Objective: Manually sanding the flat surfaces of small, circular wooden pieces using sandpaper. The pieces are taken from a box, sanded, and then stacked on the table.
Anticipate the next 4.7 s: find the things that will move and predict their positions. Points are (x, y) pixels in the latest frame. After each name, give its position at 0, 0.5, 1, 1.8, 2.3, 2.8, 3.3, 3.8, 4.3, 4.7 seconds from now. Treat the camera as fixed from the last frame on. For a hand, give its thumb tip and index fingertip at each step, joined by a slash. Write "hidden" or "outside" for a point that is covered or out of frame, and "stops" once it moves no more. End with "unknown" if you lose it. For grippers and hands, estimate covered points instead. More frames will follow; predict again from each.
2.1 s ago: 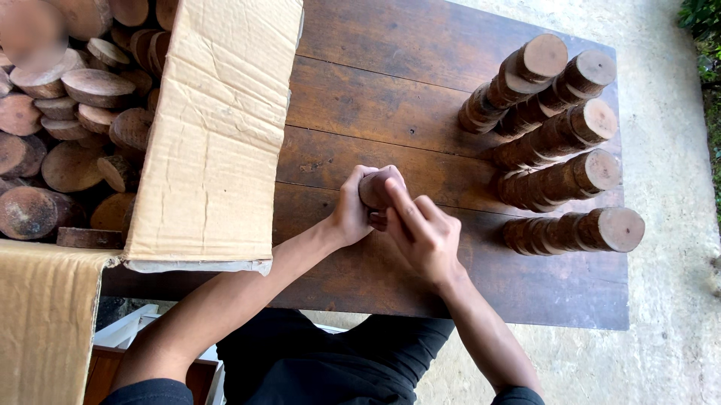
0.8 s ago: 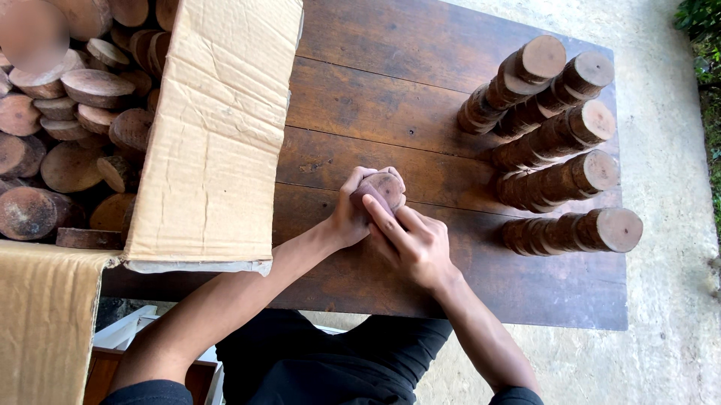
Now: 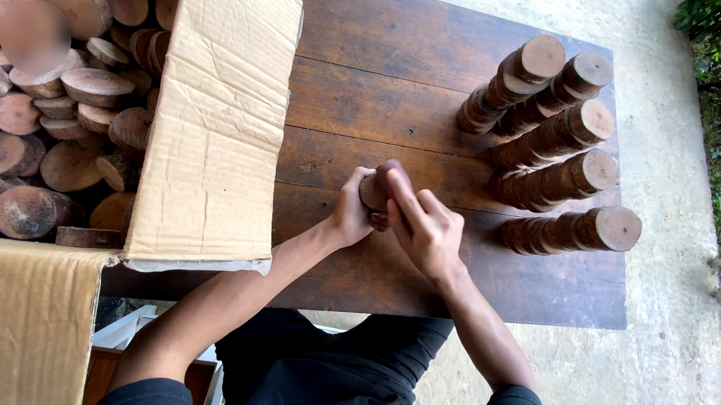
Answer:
rolled maroon sandpaper: (393, 185) (382, 196) (389, 187) (402, 183) (407, 187) (390, 200) (411, 189) (414, 217) (415, 226) (410, 214)
round wooden disc: (376, 191) (381, 187) (377, 190) (378, 191) (379, 192) (377, 189) (379, 188) (433, 164) (476, 154) (473, 149)
left hand: (376, 170)/(393, 193) (376, 169)/(386, 190) (377, 168)/(390, 192) (376, 170)/(386, 192) (377, 167)/(393, 186) (376, 167)/(389, 188) (376, 163)/(397, 188) (449, 185)/(420, 149) (489, 175)/(481, 156) (467, 187)/(472, 163)
right hand: (399, 201)/(391, 175) (393, 206)/(385, 181) (397, 203)/(389, 177) (408, 203)/(401, 176) (413, 205)/(407, 179) (402, 218)/(394, 194) (413, 205)/(410, 177) (418, 237)/(422, 208) (419, 245)/(416, 218) (410, 245)/(403, 210)

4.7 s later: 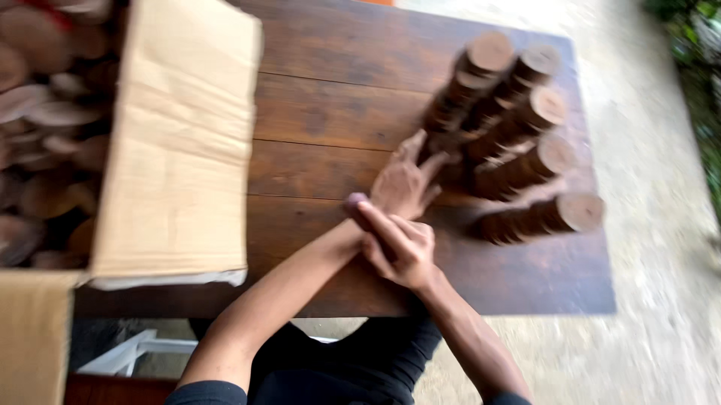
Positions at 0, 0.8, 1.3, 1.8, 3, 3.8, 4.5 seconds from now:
rolled maroon sandpaper: (364, 215) (337, 216) (335, 216) (334, 216) (333, 217) (372, 202) (347, 206)
small round wooden disc: (82, 197) (82, 197) (82, 197) hidden (193, 285) (344, 197) (338, 201)
left hand: (435, 185)/(437, 162) outside outside (35, 203)/(70, 185) (145, 285)/(209, 273) (338, 173)/(349, 198) (339, 183)/(338, 208)
right hand: (368, 245)/(356, 211) (341, 221)/(335, 201) (339, 222)/(334, 201) (337, 221)/(332, 200) (337, 227)/(330, 204) (379, 212)/(380, 182) (345, 218)/(342, 191)

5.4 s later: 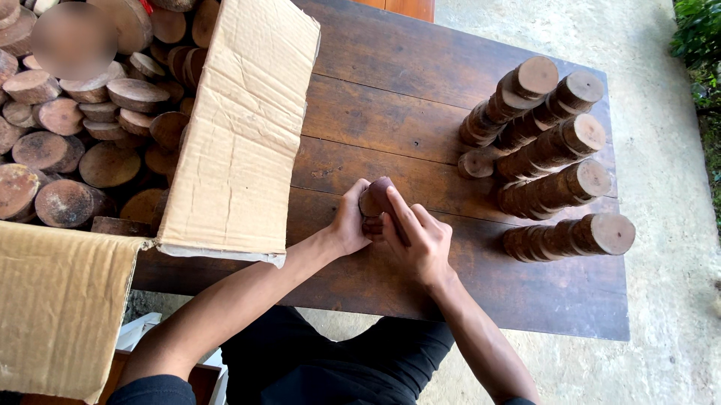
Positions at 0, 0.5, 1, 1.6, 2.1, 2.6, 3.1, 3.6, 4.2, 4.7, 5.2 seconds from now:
rolled maroon sandpaper: (388, 201) (382, 203) (373, 206) (378, 206) (389, 200) (372, 207) (368, 218) (368, 218) (391, 202) (389, 202) (384, 203)
right hand: (390, 215)/(387, 191) (389, 217)/(386, 193) (384, 218)/(381, 193) (382, 223)/(377, 199) (390, 215)/(386, 189) (386, 222)/(383, 196) (377, 233)/(372, 210) (377, 233)/(371, 211) (393, 216)/(392, 191) (392, 219)/(391, 192) (391, 221)/(390, 196)

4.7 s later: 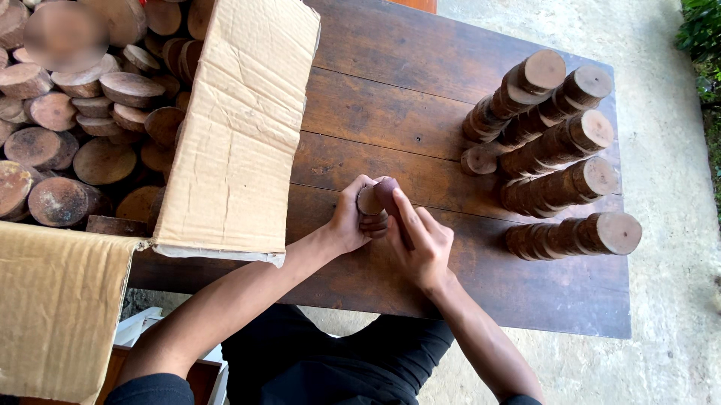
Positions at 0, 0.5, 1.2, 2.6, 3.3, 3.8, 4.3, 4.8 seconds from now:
rolled maroon sandpaper: (391, 200) (386, 202) (381, 205) (370, 215) (379, 207) (372, 217) (376, 215) (395, 206)
right hand: (394, 217)/(393, 190) (393, 220)/(392, 194) (385, 225)/(381, 200) (376, 236)/(371, 213) (393, 225)/(392, 199) (386, 232)/(383, 209) (383, 235)/(379, 213) (395, 226)/(393, 202)

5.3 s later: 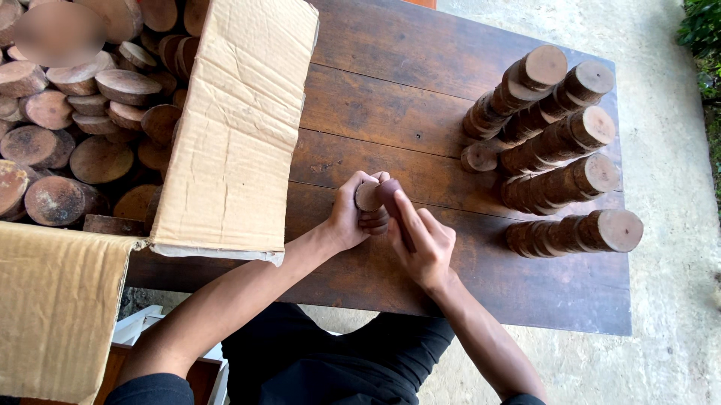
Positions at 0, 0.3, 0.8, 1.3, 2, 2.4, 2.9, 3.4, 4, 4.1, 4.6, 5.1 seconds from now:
rolled maroon sandpaper: (393, 204) (395, 199) (395, 198) (393, 198) (375, 203) (372, 204) (387, 196) (387, 195) (371, 205) (388, 197) (412, 186) (414, 182)
small round wooden disc: (368, 196) (370, 196) (370, 197) (371, 198) (369, 197) (370, 196) (370, 198) (370, 198) (374, 195) (372, 197) (376, 191) (444, 153)
left hand: (378, 178)/(381, 191) (379, 177)/(380, 190) (379, 176)/(380, 191) (378, 178)/(379, 196) (379, 179)/(384, 194) (380, 177)/(384, 195) (376, 182)/(371, 204) (376, 177)/(373, 203) (380, 176)/(383, 196) (379, 180)/(375, 202) (382, 173)/(388, 182) (456, 154)/(461, 129)
right hand: (395, 218)/(395, 193) (393, 218)/(393, 191) (397, 212)/(396, 185) (397, 213)/(397, 185) (381, 225)/(376, 202) (376, 228)/(372, 205) (386, 215)/(385, 189) (390, 210)/(391, 185) (377, 224)/(374, 201) (385, 214)/(384, 189) (412, 200)/(416, 172) (400, 202)/(406, 200)

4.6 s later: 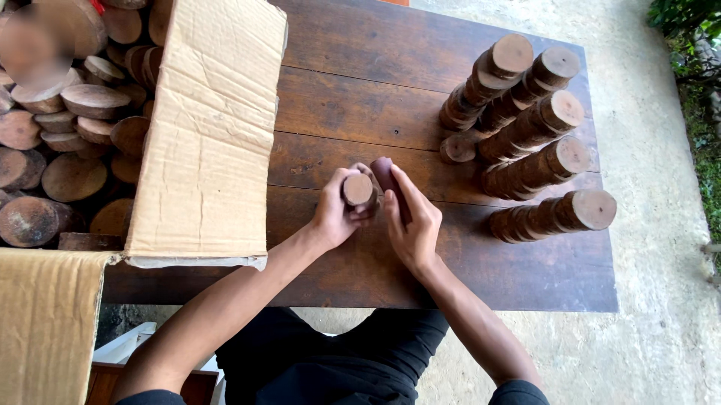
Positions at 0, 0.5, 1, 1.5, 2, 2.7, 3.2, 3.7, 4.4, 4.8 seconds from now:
rolled maroon sandpaper: (386, 181) (389, 177) (392, 174) (399, 172) (384, 169) (360, 185) (358, 186) (358, 185) (360, 183) (378, 176)
small round wooden disc: (357, 189) (419, 147) (461, 128) (464, 143) stops
large oval wooden disc: (96, 100) (96, 100) (96, 100) (96, 100) (96, 100) (96, 100) (94, 96) (92, 93) outside outside
left hand: (359, 170)/(366, 179) (427, 147)/(431, 122) (499, 141)/(479, 133) (465, 165)/(469, 137) (464, 168)/(461, 131) outside outside (117, 121)/(111, 84) outside outside/(435, 43)
right hand: (388, 194)/(389, 167) (381, 198)/(387, 195) (392, 199)/(400, 202) (398, 198)/(407, 202) (386, 202)/(395, 205) (359, 194)/(362, 171) (360, 193)/(361, 170) (360, 193)/(360, 171) (362, 192)/(367, 169) (380, 185)/(381, 162)

